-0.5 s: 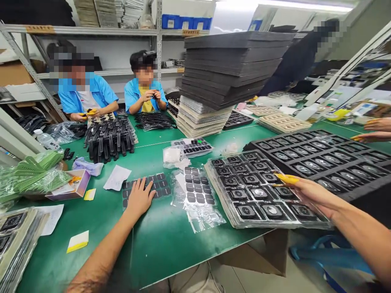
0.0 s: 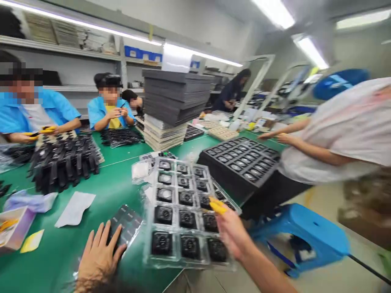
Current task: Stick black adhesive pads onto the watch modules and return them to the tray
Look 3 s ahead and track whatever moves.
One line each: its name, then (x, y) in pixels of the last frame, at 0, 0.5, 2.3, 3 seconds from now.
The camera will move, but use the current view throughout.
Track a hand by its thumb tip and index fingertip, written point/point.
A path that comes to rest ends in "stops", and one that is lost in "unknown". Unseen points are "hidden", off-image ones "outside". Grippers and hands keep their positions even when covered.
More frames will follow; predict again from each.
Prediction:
clear plastic tray of watch modules: (185, 210) (115, 209) (99, 198) (99, 198)
clear sheet of black logo pads: (119, 233) (118, 274) (119, 235) (119, 235)
black square watch module: (199, 173) (153, 190) (124, 186) (110, 230)
black square watch module: (202, 186) (146, 205) hidden (140, 189)
black square watch module: (205, 201) (132, 217) hidden (128, 194)
left hand: (121, 247)/(121, 230) (120, 275)/(121, 255) (126, 195)/(126, 197) (113, 236)/(112, 223)
right hand: (213, 208)/(214, 201) (131, 226)/(139, 210) unknown

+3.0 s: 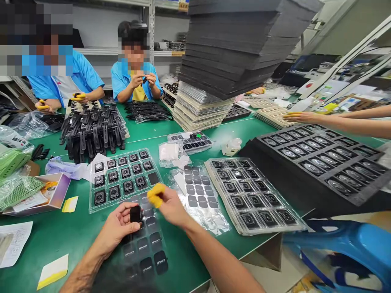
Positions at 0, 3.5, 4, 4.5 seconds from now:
black square watch module: (136, 214) hidden hidden (127, 199)
right hand: (152, 197)/(148, 197) (219, 285)/(230, 286) unknown

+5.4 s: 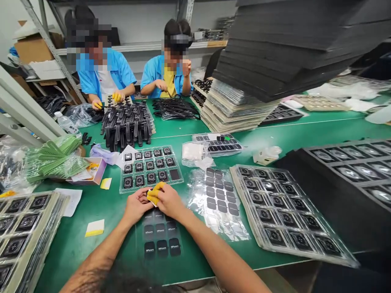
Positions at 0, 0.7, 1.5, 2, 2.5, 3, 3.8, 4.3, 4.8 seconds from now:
black square watch module: (148, 195) (148, 197) (146, 193) (149, 200) (150, 201) (150, 199) (147, 194) (157, 204) (156, 205)
small white wipe: (150, 193) (167, 188) (183, 184) stops
black adhesive pad with logo: hidden hidden hidden hidden hidden hidden (164, 192) (158, 203) (157, 204)
left hand: (157, 203)/(152, 189) (157, 203)/(153, 189) (151, 198)/(145, 185) (154, 207)/(151, 194) (155, 208)/(153, 194) (156, 207)/(152, 192) (154, 199)/(149, 188) (160, 211)/(159, 197) (160, 212)/(159, 197)
right hand: (154, 196)/(151, 193) (155, 190)/(155, 189) (170, 197)/(168, 190) (167, 206)/(163, 189) (170, 203)/(167, 192) (170, 189)/(173, 179) (170, 191)/(173, 191) (158, 200)/(162, 198) (158, 202)/(161, 200)

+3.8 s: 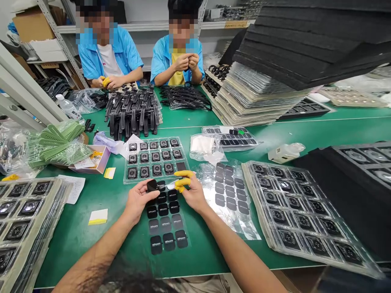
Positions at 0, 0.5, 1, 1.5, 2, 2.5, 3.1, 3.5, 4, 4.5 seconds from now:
black square watch module: (152, 186) (163, 197) (162, 198) (163, 197) (160, 194) (164, 198) (179, 165) stops
black square watch module: (169, 168) (169, 168) (169, 168) (169, 168) (169, 168) (169, 168) (169, 168) (168, 169) (156, 195) (160, 193)
black adhesive pad with logo: (172, 186) (165, 196) (163, 198) (163, 197) (160, 193) (164, 197) (179, 165) stops
left hand: (160, 192)/(154, 180) (165, 205)/(165, 190) (166, 205)/(165, 190) (165, 204)/(164, 190) (165, 202)/(161, 188) (167, 206)/(166, 191) (158, 194)/(164, 189) (162, 198)/(161, 183) (167, 202)/(160, 183) (165, 199)/(159, 186)
right hand: (177, 184)/(180, 185) (164, 193)/(168, 191) (164, 195)/(167, 193) (163, 194)/(166, 192) (173, 195)/(164, 182) (166, 197)/(165, 184) (176, 163)/(176, 161) (169, 173)/(169, 168) (160, 194)/(160, 190) unknown

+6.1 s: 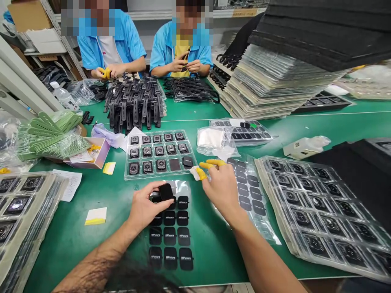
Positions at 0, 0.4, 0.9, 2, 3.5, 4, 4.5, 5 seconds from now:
clear sheet of black logo pads: (170, 230) (170, 230) (170, 230) (181, 224) (174, 235) stops
black adhesive pad with logo: hidden hidden hidden (175, 184) (169, 192) (168, 193) (167, 191) (165, 191)
right hand: (199, 171)/(197, 170) (179, 185)/(183, 173) (178, 185)/(178, 181) (176, 185)/(181, 174) (171, 191)/(173, 188) (170, 190)/(172, 190) (176, 186)/(178, 180) (173, 198)/(164, 184)

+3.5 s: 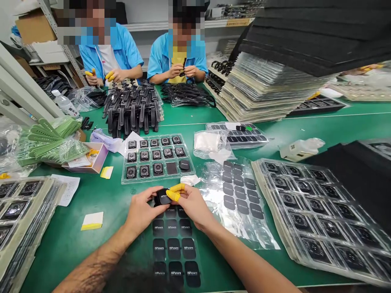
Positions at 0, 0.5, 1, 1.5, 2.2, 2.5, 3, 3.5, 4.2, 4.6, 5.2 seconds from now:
black square watch module: (163, 196) (163, 197) (163, 196) (160, 196) (174, 168) stops
black square watch module: (158, 168) (158, 168) (158, 168) (158, 168) (158, 168) (158, 168) (156, 170) (161, 190) (164, 198) (162, 194) (158, 197)
small white wipe: (191, 180) (191, 180) (191, 180) (191, 180) (191, 180) (191, 180) (191, 180) (191, 180) (191, 180) (191, 180) (161, 195)
black adhesive pad with logo: (164, 196) (164, 197) (163, 195) (161, 195) (174, 167) stops
left hand: (167, 204)/(164, 189) (166, 204)/(164, 190) (166, 204)/(163, 189) (167, 203)/(162, 187) (167, 204)/(164, 185) (159, 199)/(166, 188) (162, 197)/(158, 183) (166, 197)/(163, 190) (168, 205)/(164, 188) (168, 202)/(161, 186) (166, 205)/(164, 189)
right hand: (166, 195)/(169, 192) (165, 194)/(168, 194) (172, 190)/(175, 184) (169, 202)/(160, 188) (177, 167)/(175, 165) (161, 166)/(164, 161) (158, 173)/(159, 167) (163, 186)/(165, 180) (164, 194)/(163, 192) (205, 175)/(204, 173) (169, 191)/(166, 189)

